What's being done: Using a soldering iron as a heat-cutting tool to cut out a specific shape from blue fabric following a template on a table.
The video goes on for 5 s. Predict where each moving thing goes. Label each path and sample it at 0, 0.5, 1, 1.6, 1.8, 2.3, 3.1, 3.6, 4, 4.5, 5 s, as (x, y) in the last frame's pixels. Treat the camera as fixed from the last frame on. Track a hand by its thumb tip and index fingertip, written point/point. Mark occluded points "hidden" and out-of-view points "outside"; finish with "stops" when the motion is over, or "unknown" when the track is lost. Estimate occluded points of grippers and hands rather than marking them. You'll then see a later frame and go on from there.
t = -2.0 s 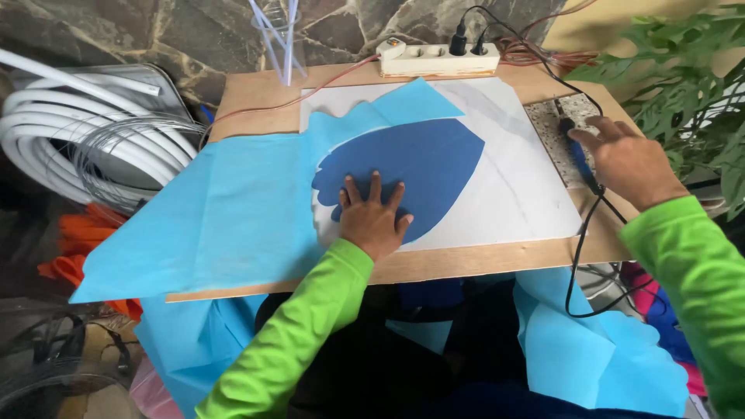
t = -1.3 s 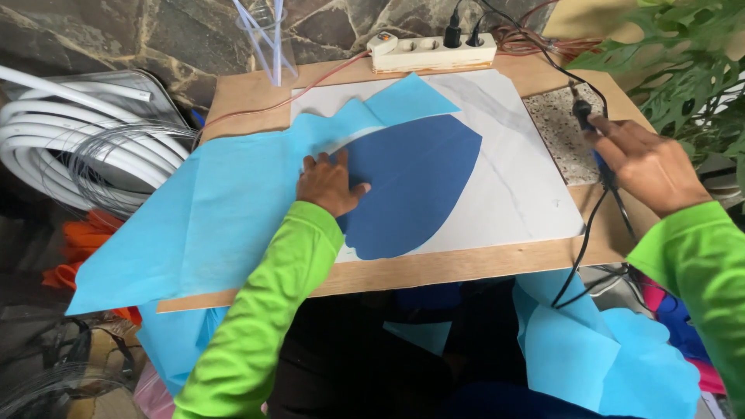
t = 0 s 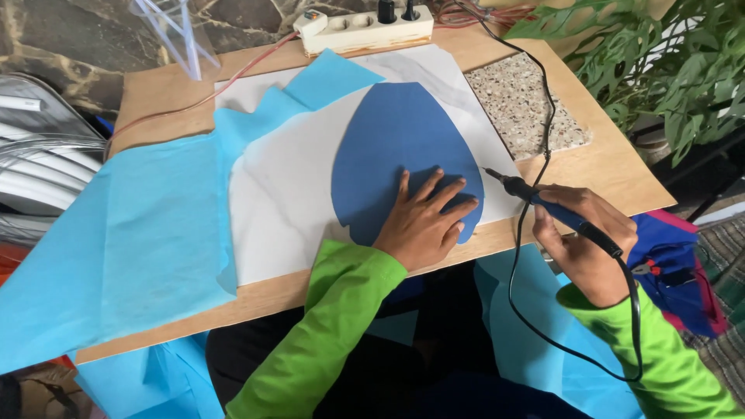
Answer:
blue and black soldering iron: (559, 212) (546, 233) (546, 253) (545, 270) (559, 248) (539, 232) (561, 173) (505, 126) (503, 117) stops
left hand: (459, 225)/(475, 203) (457, 224)/(471, 204) (455, 225)/(470, 205) (456, 225)/(471, 206) (455, 226)/(470, 205) (455, 227)/(469, 205) (460, 228)/(469, 206) (450, 244)/(456, 212) (439, 245)/(448, 213) stops
right hand: (538, 203)/(546, 197) (524, 230)/(529, 219) (519, 247)/(524, 240) (513, 265)/(519, 256) (527, 242)/(535, 241) (515, 227)/(517, 216) (556, 184)/(545, 167) (517, 124)/(495, 119) (467, 248)/(467, 209) (473, 223)/(478, 198) (465, 216)/(467, 184)

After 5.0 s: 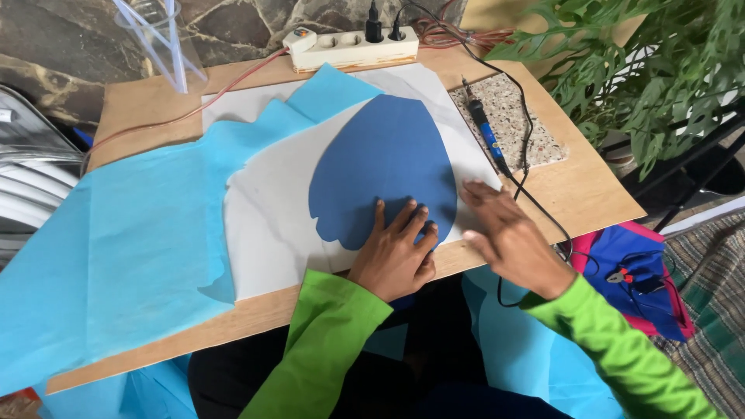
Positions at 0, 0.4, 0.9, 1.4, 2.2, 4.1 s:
dark blue petal template: (383, 172) (377, 174) (361, 209) (304, 236) (329, 251) (314, 189)
light blue fabric petal: hidden hidden (382, 282) (398, 292) (411, 313) (397, 392)
left hand: (427, 258)/(435, 229) (407, 248)/(410, 245) (311, 310)/(291, 262) (292, 370)/(247, 293) (278, 346)/(293, 316) (293, 397)/(250, 403)
right hand: (457, 229)/(457, 199) (438, 255)/(433, 225) (389, 283)/(415, 278) (295, 403)/(310, 376) (299, 403)/(275, 356) unknown

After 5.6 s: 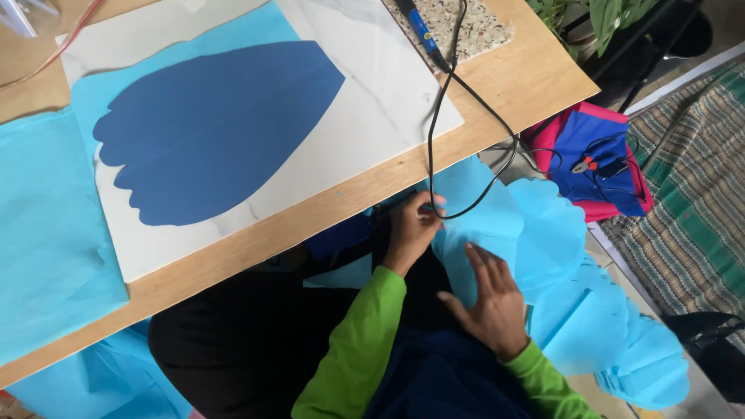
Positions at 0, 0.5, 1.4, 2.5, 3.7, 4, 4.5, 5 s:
light blue fabric petal: (481, 227) (475, 242) (460, 261) (464, 257) (451, 254) stops
left hand: (444, 212)/(442, 197) (436, 241)/(421, 234) (434, 237)/(429, 237) (414, 250)/(415, 239) stops
right hand: (441, 287)/(468, 244) (474, 265)/(473, 261) (480, 262)/(476, 268) (521, 289)/(515, 281) (554, 247)/(551, 254) (534, 264)/(536, 273) (542, 240)/(546, 264) (539, 257)/(552, 256)

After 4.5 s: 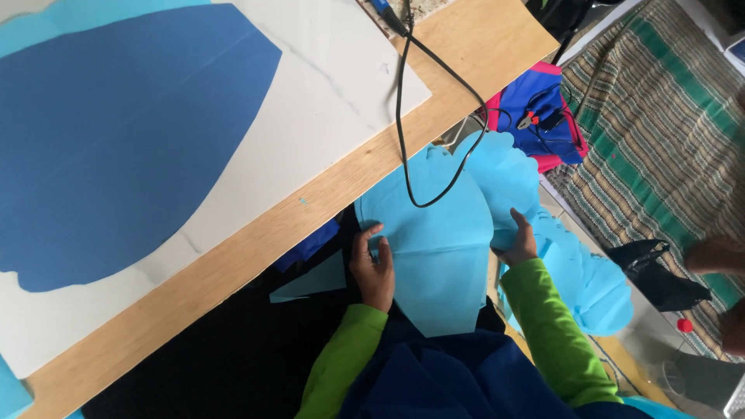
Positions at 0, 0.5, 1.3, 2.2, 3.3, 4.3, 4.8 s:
dark blue petal template: (122, 142) (122, 142) (122, 142) (122, 142) (178, 168) (40, 264) (65, 220)
large light blue fabric sheet: (52, 21) (52, 21) (52, 21) (52, 21) outside outside outside
light blue fabric petal: (428, 239) (430, 239) (442, 244) (442, 237) (396, 351) stops
stack of light blue fabric petals: (506, 184) (512, 182) (534, 227) (534, 227) (534, 227) hidden hidden
left hand: (382, 239)/(384, 226) (384, 238)/(384, 226) (406, 243)/(386, 220) (385, 227)/(379, 220) outside (247, 198)/(242, 181) outside
right hand: (508, 203)/(511, 225) (503, 219)/(514, 216) (516, 233)/(497, 227) (477, 220)/(489, 210) (204, 296)/(161, 263) (56, 414)/outside (91, 318)/(11, 288)

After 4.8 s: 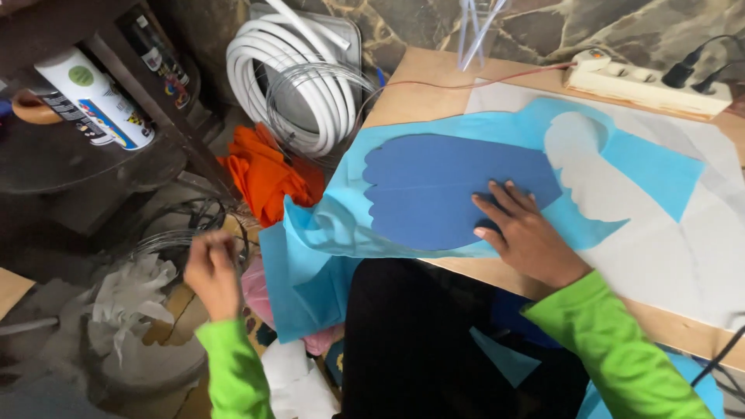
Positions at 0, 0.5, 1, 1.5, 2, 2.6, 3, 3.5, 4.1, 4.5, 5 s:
dark blue petal template: (452, 191) (461, 193) (462, 193) (458, 197) (466, 196) (522, 199) (542, 202) (532, 200) stops
large light blue fabric sheet: (347, 207) (346, 206) (313, 190) (340, 206) (358, 195) (391, 172) (419, 160) (413, 163) (448, 149) stops
left hand: (225, 245)/(242, 234) (274, 212)/(287, 212) (152, 171)/(158, 154) (215, 272)/(212, 249) (444, 217)/(437, 182) (493, 215)/(496, 177) (509, 218)/(515, 180) (506, 218)/(507, 179) (497, 196)/(502, 171) (475, 183)/(486, 159) (470, 179)/(475, 148)
right hand: (477, 233)/(474, 199) (483, 235)/(476, 200) (484, 235)/(479, 199) (484, 233)/(484, 200) (541, 154)/(541, 147) (630, 156)/(623, 151) (685, 141)/(679, 127) (656, 153)/(657, 133) (588, 234)/(586, 208) (606, 253)/(598, 220) (634, 287)/(639, 268)

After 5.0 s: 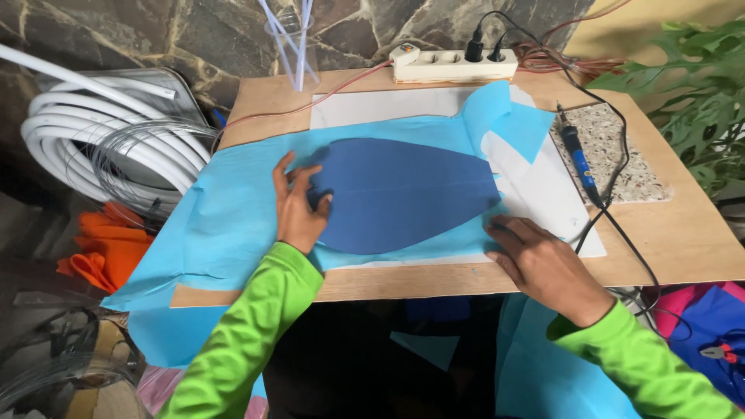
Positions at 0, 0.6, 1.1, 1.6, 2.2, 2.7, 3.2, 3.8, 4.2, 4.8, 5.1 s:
dark blue petal template: (399, 194) (405, 195) (392, 197) (386, 202) stops
left hand: (328, 199)/(318, 169) (330, 192)/(329, 175) (322, 214)/(317, 177) (316, 219)/(308, 184) (323, 220)/(316, 182) (324, 221)/(318, 182) (323, 223)/(319, 187) (322, 225)/(321, 188) (381, 237)/(394, 206) (446, 218)/(451, 185) (449, 217)/(464, 193)
right hand: (486, 255)/(487, 235) (491, 258)/(487, 228) (492, 258)/(487, 227) (491, 256)/(488, 228) (504, 253)/(492, 223) (502, 257)/(491, 225) (501, 230)/(492, 216) (470, 229)/(458, 203) (471, 230)/(458, 204) (492, 225)/(478, 206) (644, 157)/(614, 142)

